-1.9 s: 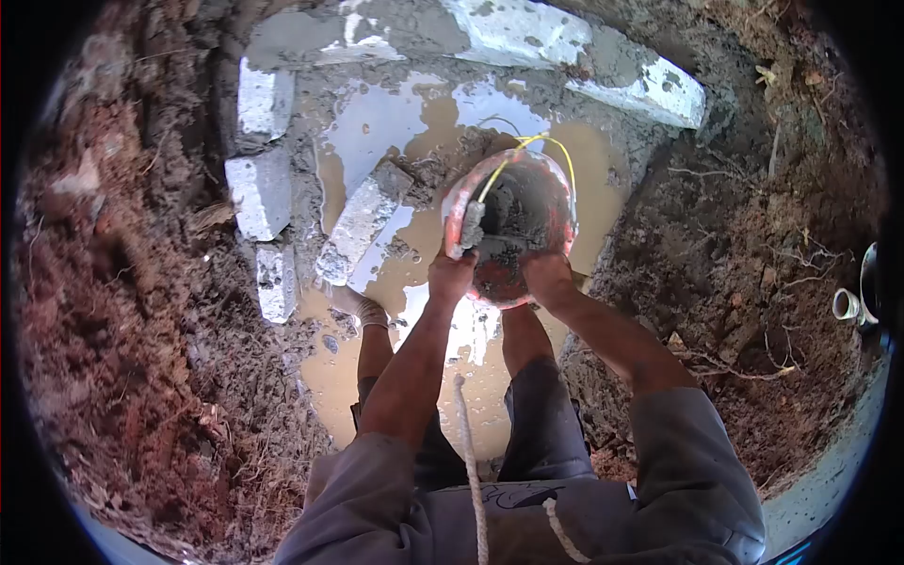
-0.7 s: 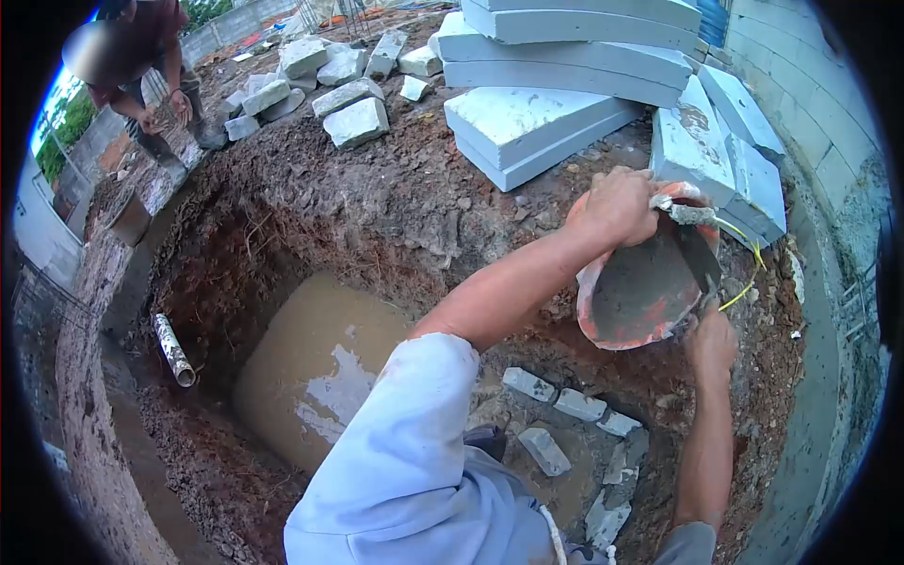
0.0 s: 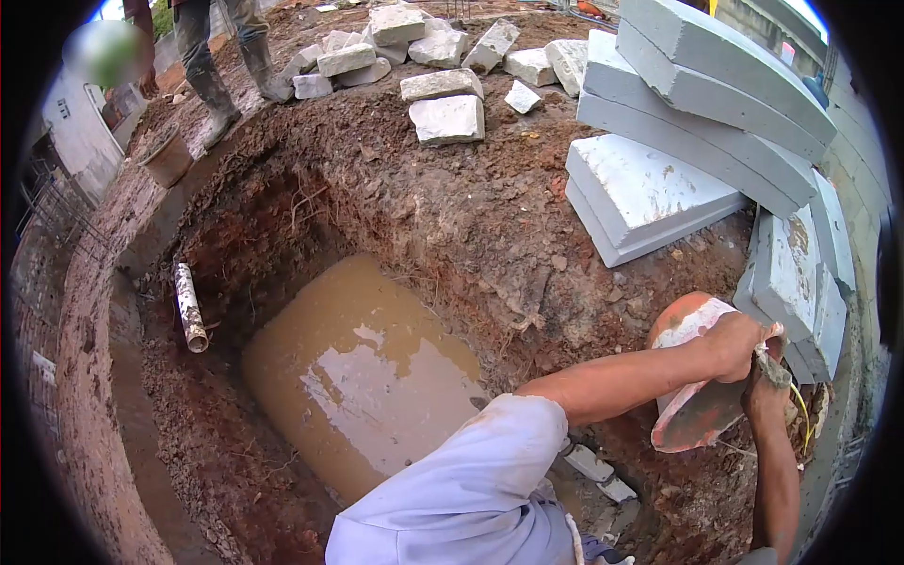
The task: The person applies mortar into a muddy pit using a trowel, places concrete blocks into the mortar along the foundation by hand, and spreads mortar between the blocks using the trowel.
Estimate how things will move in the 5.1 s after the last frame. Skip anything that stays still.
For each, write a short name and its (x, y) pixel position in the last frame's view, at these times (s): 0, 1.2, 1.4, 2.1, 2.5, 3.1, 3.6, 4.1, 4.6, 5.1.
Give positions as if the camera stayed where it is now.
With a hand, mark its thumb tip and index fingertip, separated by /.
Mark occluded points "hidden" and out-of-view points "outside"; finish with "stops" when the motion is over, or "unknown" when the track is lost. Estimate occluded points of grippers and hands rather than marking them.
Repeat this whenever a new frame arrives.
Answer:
orange bucket with yellow handle: (702, 374) (732, 414) (722, 416) (734, 397) (732, 399) (725, 381) (754, 430) (718, 442) (718, 426) (720, 423)
trowel with wooden handle: (756, 370) (718, 408) (699, 405) (713, 447) (744, 457) (738, 512) outside (607, 556) (604, 559) (585, 553)
left hand: (741, 356)/(763, 345) (782, 370)/(777, 341) (777, 361)/(777, 341) (788, 370)/(783, 355) (795, 363)/(790, 345) (792, 333)/(786, 320) (742, 446)/(748, 426) (601, 529)/(598, 520) (593, 524)/(590, 514) (588, 519)/(584, 508)
right hand: (757, 372)/(765, 337) (710, 448)/(707, 441) (687, 440)/(687, 437) (700, 460)/(696, 454) (735, 459)/(728, 464) (725, 528)/(721, 530) outside (597, 560)/(603, 561) (591, 560)/(590, 564) (573, 555)/(565, 556)

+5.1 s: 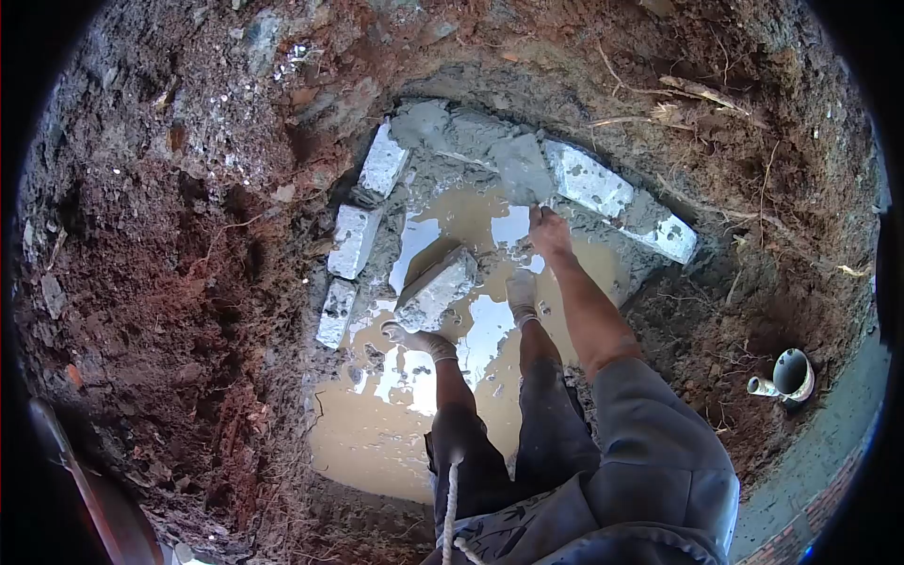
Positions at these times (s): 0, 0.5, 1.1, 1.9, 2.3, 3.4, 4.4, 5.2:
orange bucket with yellow handle: (96, 494) (95, 496) (100, 499) (105, 517) hidden outside hidden hidden
trowel with wooden handle: (527, 177) (505, 165) (538, 259) (594, 230) (630, 248) (579, 256) hidden hidden
left hand: (395, 398)/(381, 387) (381, 419)/(366, 407) (374, 443)/(358, 436) (316, 496)/(300, 487) outside (258, 556)/(243, 551) unknown
right hand: (531, 211)/(537, 215) (509, 196)/(511, 208) (544, 281)/(555, 284) (592, 258)/(604, 245) (637, 307)/(646, 284) (587, 276)/(591, 266) unknown

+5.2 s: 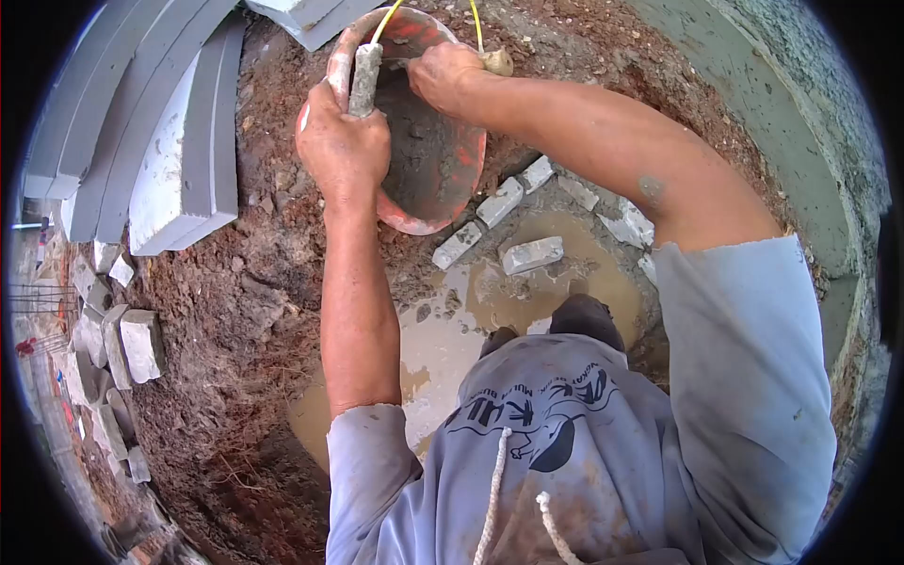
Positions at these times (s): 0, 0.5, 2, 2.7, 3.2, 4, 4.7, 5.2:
orange bucket with yellow handle: (410, 124) (401, 139) (352, 331) (435, 403) (417, 394) (392, 436) (372, 450) (348, 498)
trowel with wooden handle: (407, 65) (431, 144) (485, 293) (446, 274) (431, 269) (396, 392) (393, 418) (390, 489)
left hand: (363, 114)/(339, 97) (350, 125)/(320, 105) (327, 388)/(317, 406) (472, 435)/(471, 447) (467, 407)/(467, 419) (405, 450)/(398, 463) (373, 488)/(373, 503) (366, 541)/(368, 556)
right hand: (438, 90)/(432, 80) (472, 173)/(475, 174) (553, 319)/(544, 304) (463, 279)/(462, 269) (449, 263)/(440, 256) (432, 381)/(423, 378) (437, 414)/(421, 404) (430, 485)/(425, 475)

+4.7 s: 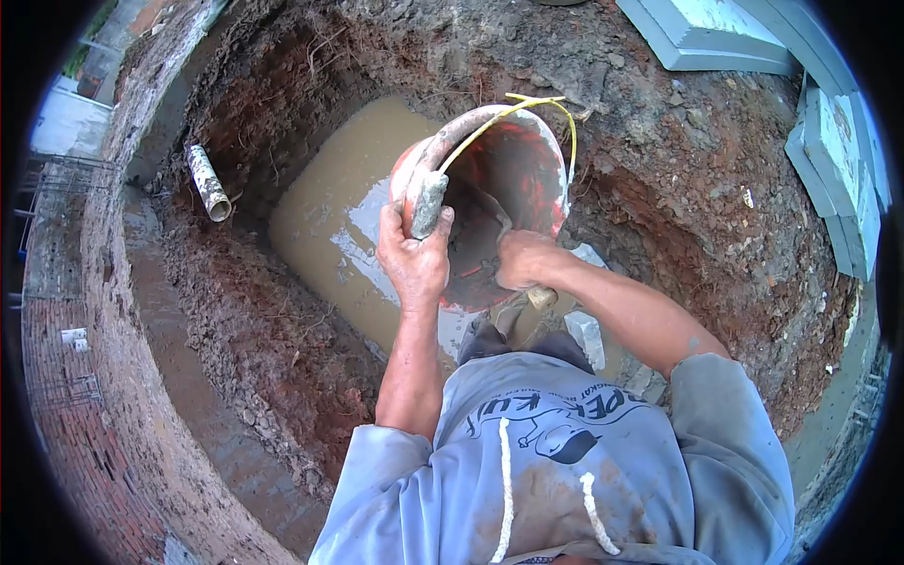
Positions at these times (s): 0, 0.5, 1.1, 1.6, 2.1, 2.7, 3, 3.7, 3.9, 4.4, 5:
orange bucket with yellow handle: (483, 206) (424, 176) (422, 204) (448, 265) (470, 237) (492, 169) (435, 41) outside outside hidden hidden
trowel with wooden handle: (500, 226) (430, 228) (440, 197) (556, 250) (568, 262) (628, 289) (648, 307) (647, 316) (647, 304) (598, 359) (601, 358)
left hand: (447, 210)/(419, 208) (389, 204)/(349, 205) (372, 228)/(353, 237) (404, 306)/(393, 313) (425, 275)/(413, 277) (435, 180)/(408, 179) (365, 72)/(354, 68) outside outside outside outside
right hand: (515, 276)/(515, 255) (452, 279)/(452, 269) (466, 256)/(462, 242) (555, 274)/(558, 273) (558, 277)/(563, 281) (623, 326)/(631, 317) (630, 338)/(635, 340) (623, 332)/(621, 332) (615, 305)/(616, 310) (556, 362)/(563, 368) (557, 367)/(566, 373)

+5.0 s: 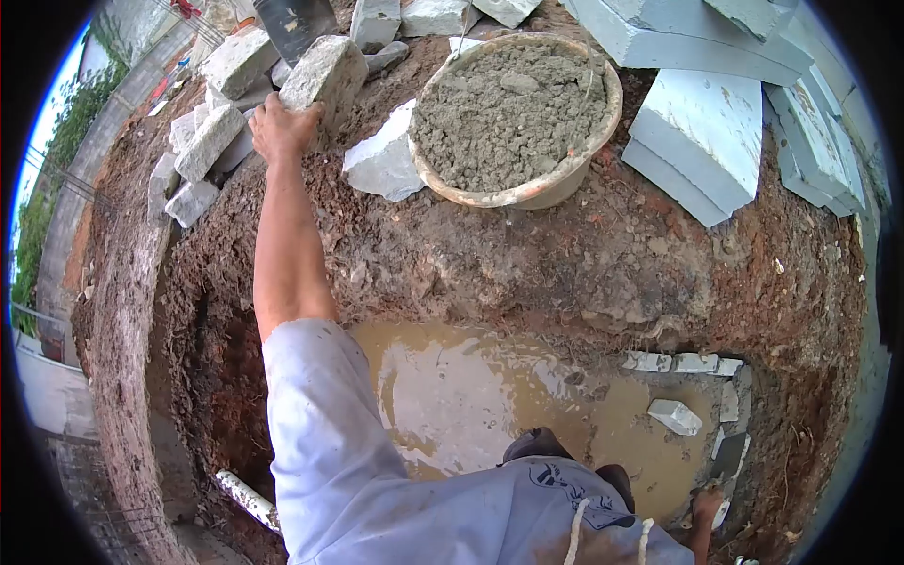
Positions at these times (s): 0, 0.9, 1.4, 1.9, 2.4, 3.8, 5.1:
trowel with wooden handle: (725, 463) (688, 468) (665, 481) (636, 483) (639, 470) (640, 452) (665, 491)
rough gray concrete block: (322, 79) (490, 410) (629, 388) (612, 362) (616, 363) (612, 361) (600, 359)
left hand: (317, 109)/(274, 99) (462, 426)/(444, 392) (610, 399)/(614, 371) (592, 373)/(596, 349) (601, 372)/(615, 346) (600, 369)/(610, 349) (631, 336)/(635, 339)
right hand: (700, 493)/(707, 490) (670, 490)/(678, 490) (650, 501)/(652, 502) (622, 500)/(624, 503) (625, 486)/(628, 490) (626, 468)/(628, 472) (641, 506)/(642, 508)

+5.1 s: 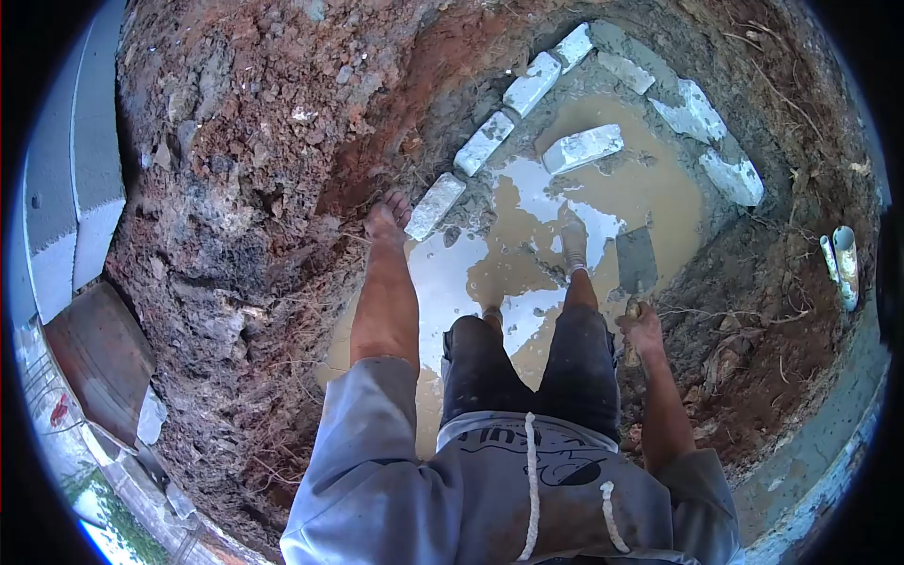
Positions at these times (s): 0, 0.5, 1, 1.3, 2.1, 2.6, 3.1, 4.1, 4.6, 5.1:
trowel with wooden handle: (637, 270) (647, 293) (666, 359) (680, 369) (670, 371) (641, 403) (673, 351) (627, 162) (620, 158) (617, 153)
left hand: (382, 197)/(392, 190) (385, 190)/(393, 186) (420, 249)/(434, 247) (390, 336)/(394, 341) (395, 328)/(394, 324) (381, 334)/(375, 327) (421, 315)/(391, 293) (535, 105)/(511, 86) stops
right hand: (620, 320)/(629, 313) (629, 349)/(641, 337) (643, 404)/(658, 393) (659, 408)/(671, 399) (642, 402)/(656, 396) (606, 423)/(616, 422) (644, 371)/(651, 370) (612, 167)/(612, 172) (611, 163)/(608, 169) (608, 158)/(605, 164)

